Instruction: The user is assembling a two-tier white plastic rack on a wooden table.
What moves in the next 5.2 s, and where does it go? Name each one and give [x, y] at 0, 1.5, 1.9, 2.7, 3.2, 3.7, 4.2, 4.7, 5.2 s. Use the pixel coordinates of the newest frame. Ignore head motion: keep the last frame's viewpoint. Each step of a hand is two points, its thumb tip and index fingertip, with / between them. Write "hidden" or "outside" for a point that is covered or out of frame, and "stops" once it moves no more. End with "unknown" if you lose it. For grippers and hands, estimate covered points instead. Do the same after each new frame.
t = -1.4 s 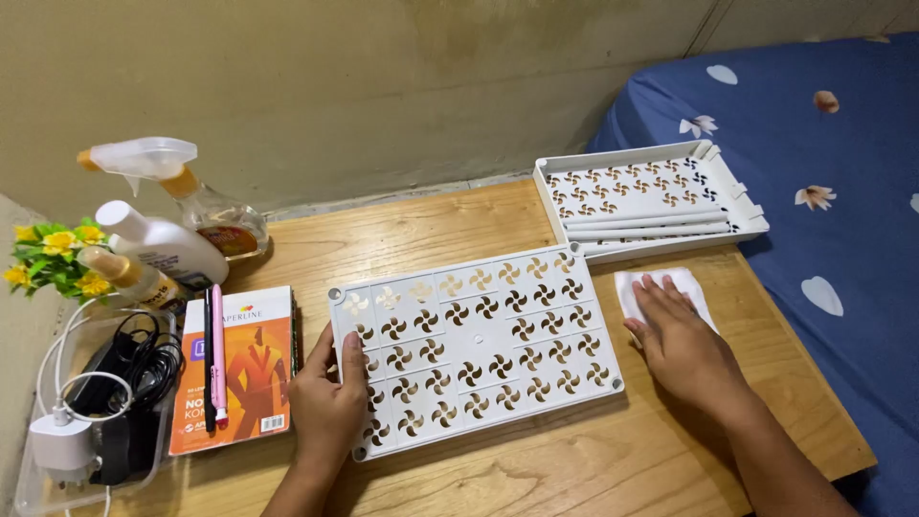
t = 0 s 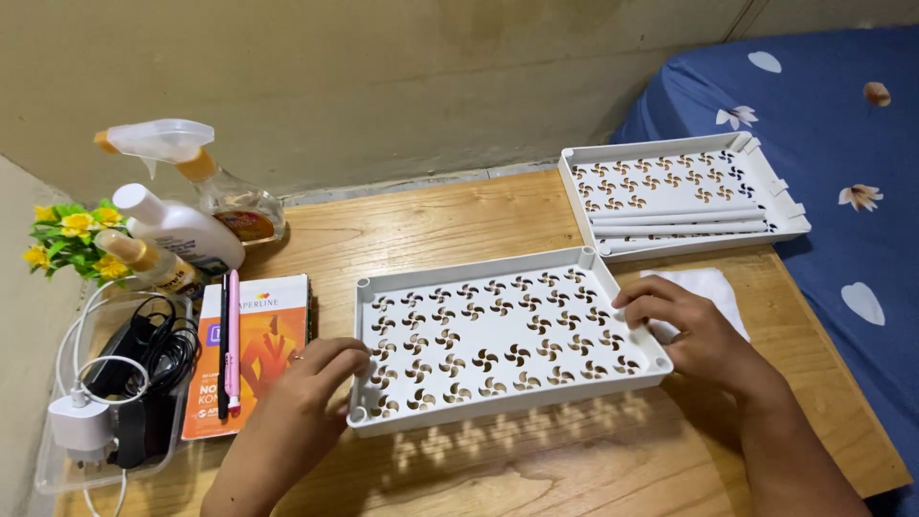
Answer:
white perforated plastic tray: [503, 340] [485, 341] [484, 349] [497, 343] [485, 344] [492, 343] stops
white cloth: [699, 299] [661, 270] [546, 318] [410, 315] [515, 288] [483, 301] [416, 347] [562, 345] [431, 353]
left hand: [351, 404]/[364, 366] [356, 329]/[343, 293] [351, 333]/[343, 299] [360, 336]/[353, 297] [368, 338]/[354, 290] stops
right hand: [624, 346]/[622, 329] [648, 290]/[660, 281] [549, 369]/[546, 341] [383, 378]/[374, 319] [496, 328]/[494, 280] [457, 341]/[451, 292] [387, 435]/[382, 366] [534, 427]/[523, 334] [404, 468]/[397, 366]

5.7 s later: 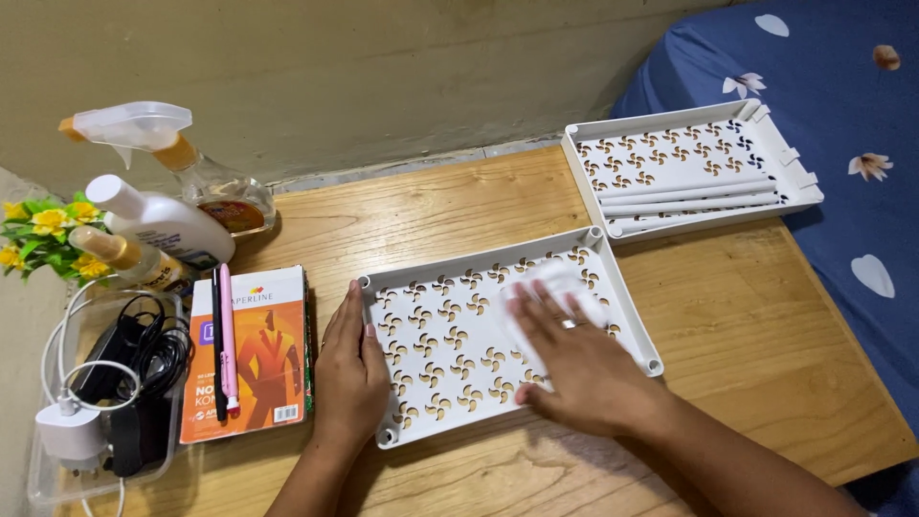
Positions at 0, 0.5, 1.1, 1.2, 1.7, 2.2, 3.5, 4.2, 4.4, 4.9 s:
white cloth: [550, 302] [454, 306] [539, 279] [572, 275] [600, 320] [577, 336] [697, 301] [688, 293] stops
white plastic tube: [684, 188] [684, 188] [684, 188] [684, 188] [684, 188] [684, 188] [684, 188] [683, 187] [692, 185] [787, 98]
right hand: [511, 395]/[516, 298] [412, 417]/[421, 311] [488, 349]/[509, 264] [514, 344]/[540, 258] [550, 375]/[570, 301] [565, 376]/[565, 348] [684, 284]/[680, 272] [686, 189]/[669, 177] [687, 187]/[669, 179] [762, 125]/[764, 119]

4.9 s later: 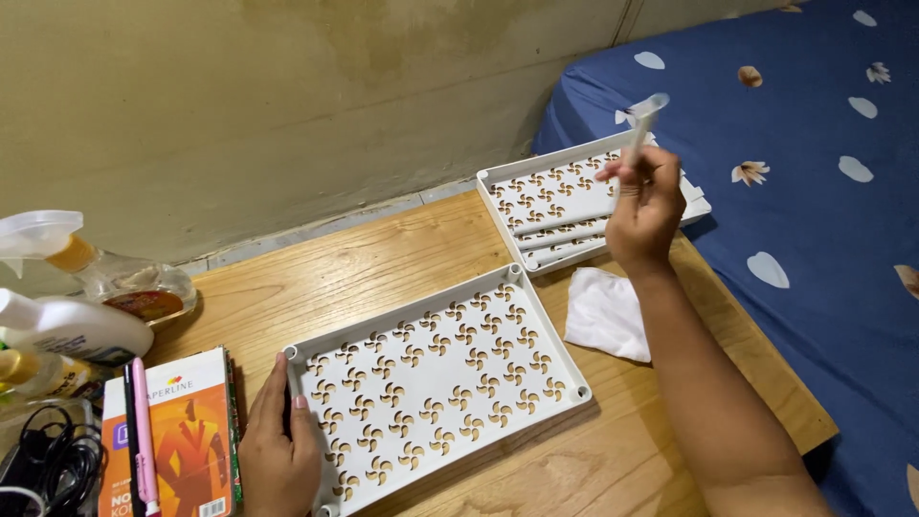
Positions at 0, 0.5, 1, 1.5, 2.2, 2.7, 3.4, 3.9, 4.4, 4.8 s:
white plastic tube: [638, 141] [605, 176] [581, 168] [549, 176] [551, 190] [543, 201] stops
white plastic tube: [586, 220] [586, 220] [586, 220] [586, 220] [586, 220] [586, 220] [597, 198] [713, 137] [383, 299] [271, 298]
left hand: [298, 399]/[279, 355] [297, 397]/[279, 354] [298, 395]/[280, 351] [298, 397]/[278, 352] [296, 396]/[276, 353] [292, 402]/[271, 358] [294, 402]/[276, 359] [292, 405]/[271, 363] [288, 413]/[264, 372] [284, 411]/[262, 370]
right hand: [624, 164]/[626, 158] [611, 177]/[586, 186] [579, 183]/[559, 192] [551, 195]/[532, 209] [553, 209]/[537, 225] [565, 203]/[557, 194] [603, 199]/[594, 194] [694, 159]/[693, 148] [407, 299]/[401, 279] [307, 302]/[309, 270]

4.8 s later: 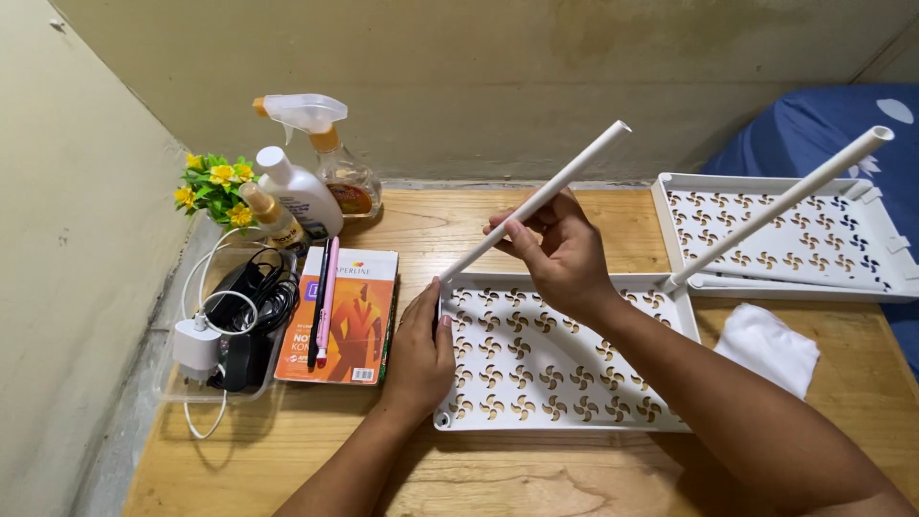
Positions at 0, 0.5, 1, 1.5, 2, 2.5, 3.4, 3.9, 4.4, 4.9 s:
white perforated plastic tray: [563, 352] [562, 354] [562, 352] [562, 352] [555, 354] [558, 351] [561, 330] [558, 313] stops
white plastic tube: [534, 203] [482, 187] [442, 200] [495, 170] stops
white plastic tube: [778, 277] [778, 277] [778, 277] [778, 277] [778, 266] [767, 265] outside [891, 301] [888, 313] [846, 330]
left hand: [444, 317]/[436, 278] [445, 317]/[435, 276] [445, 315]/[436, 276] [446, 311]/[437, 277] [448, 312]/[437, 273] [456, 311]/[438, 272] [450, 297]/[442, 259] [449, 288]/[442, 248] [455, 284]/[446, 246] [455, 282]/[446, 245]
right hand: [512, 228]/[518, 203] [466, 225]/[471, 210] [440, 233]/[437, 210] [513, 262]/[505, 226] [761, 265]/[757, 253] [755, 265]/[753, 252] outside outside/[871, 305] outside/[854, 320] [837, 330]/[812, 361]

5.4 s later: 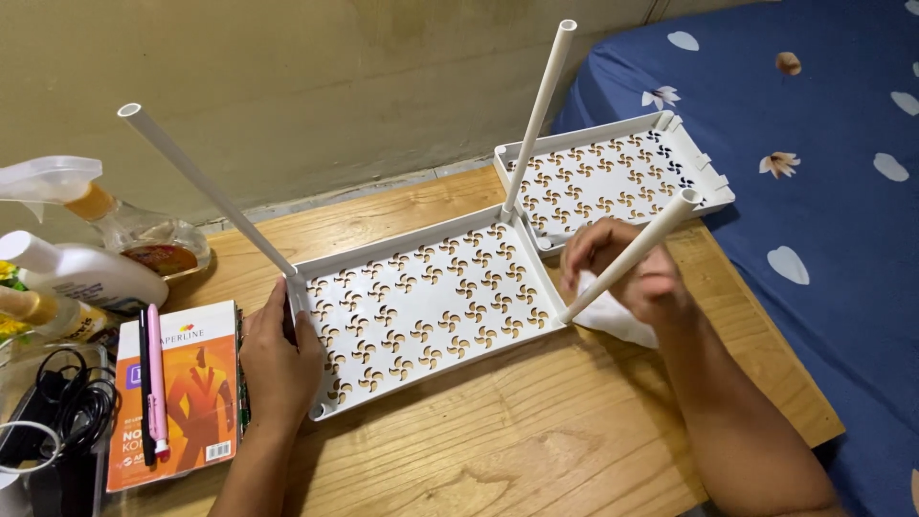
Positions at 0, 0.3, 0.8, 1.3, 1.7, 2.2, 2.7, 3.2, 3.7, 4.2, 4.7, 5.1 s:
white perforated plastic tray: [422, 310] [422, 310] [425, 307] [421, 308] [423, 308] [424, 307] [426, 306] [426, 307] [426, 307] [426, 307] [438, 306] [441, 303]
white plastic tube: [603, 230] [606, 228] [607, 227] [607, 227] [610, 229] [614, 232] [657, 200] [735, 271] [545, 356] [406, 312] [206, 337] [206, 351]
left hand: [303, 316]/[281, 280] [303, 312]/[277, 282] [406, 366]/[385, 316] [436, 386]/[420, 333] [410, 379]/[420, 334] [404, 384]/[423, 330] [416, 378]/[418, 336] [439, 381]/[426, 337] [476, 423]/[473, 360] [395, 373]/[401, 350] [244, 367]/[266, 395] [250, 365]/[273, 400]
right hand: [662, 288]/[580, 267] [586, 231]/[586, 217] [586, 239]/[578, 226] [578, 239]/[573, 228] [588, 246]/[575, 233] [585, 244]/[579, 235] [658, 209]/[650, 195] [844, 234]/[771, 240] [578, 359]/[550, 343] [457, 382]/[447, 334] [436, 401]/[421, 373] [435, 400]/[422, 368]

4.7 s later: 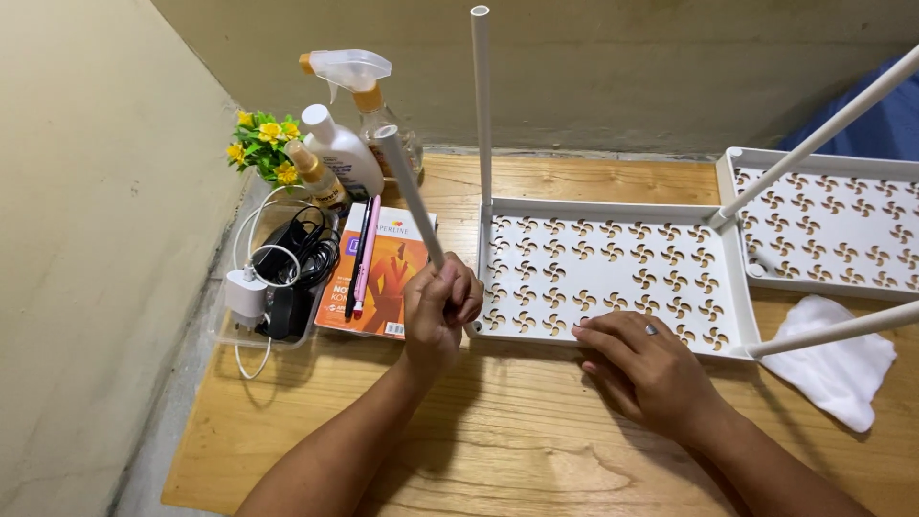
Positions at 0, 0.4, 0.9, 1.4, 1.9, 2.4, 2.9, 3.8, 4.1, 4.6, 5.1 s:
white perforated tray with side hooks: [840, 223] [840, 223] [840, 223] [840, 223] [840, 223] [840, 223] [843, 222] outside outside [819, 37] [741, 80]
white plastic tube: [427, 230] [423, 242] [454, 274] stops
left hand: [446, 266]/[451, 297] [451, 266]/[453, 304] [500, 290]/[473, 332] [501, 294]/[475, 332] [495, 294]/[455, 245] [575, 371]/[588, 360] [577, 370]/[594, 310] [578, 388]/[600, 370] [491, 326]/[488, 309] [420, 211]/[418, 186] [442, 232]/[418, 163]
right hand: [584, 365]/[580, 333] [582, 364]/[580, 329] [579, 366]/[575, 331] [576, 363]/[571, 332] [646, 352]/[659, 336] outside [891, 298]/[894, 278] outside outside outside [824, 192]/[828, 148]

